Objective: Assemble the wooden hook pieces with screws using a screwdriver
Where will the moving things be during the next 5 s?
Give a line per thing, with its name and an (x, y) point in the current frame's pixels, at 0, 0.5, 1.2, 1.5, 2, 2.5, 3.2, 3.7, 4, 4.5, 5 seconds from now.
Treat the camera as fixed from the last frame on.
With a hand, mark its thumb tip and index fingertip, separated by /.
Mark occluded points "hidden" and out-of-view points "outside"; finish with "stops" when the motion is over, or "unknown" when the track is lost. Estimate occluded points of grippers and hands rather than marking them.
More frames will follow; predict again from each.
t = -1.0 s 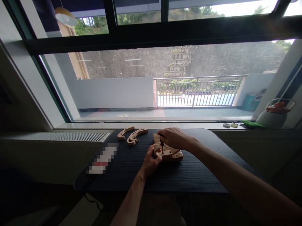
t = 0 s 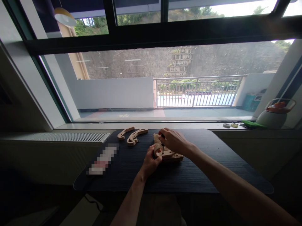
right hand: (160, 137)/(159, 135) (161, 138)/(158, 134) (161, 136)/(162, 135) (160, 135)/(160, 135) (161, 138)/(160, 135) (161, 137)/(162, 135) (166, 147)/(162, 148) (166, 148)/(163, 147) (165, 150)/(162, 146) (161, 149)/(158, 145) (166, 148)/(167, 145)

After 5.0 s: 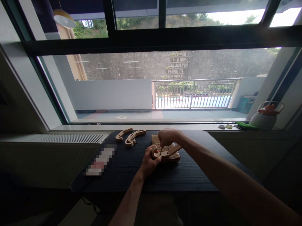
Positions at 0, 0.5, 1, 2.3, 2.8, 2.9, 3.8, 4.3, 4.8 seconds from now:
right hand: (163, 148)/(164, 145) (162, 148)/(159, 147) (161, 147)/(160, 144) (157, 145)/(157, 143) (160, 145)/(160, 145) (160, 146)/(160, 145) (162, 146)/(160, 144) (161, 145)/(161, 144) (162, 144)/(162, 142)

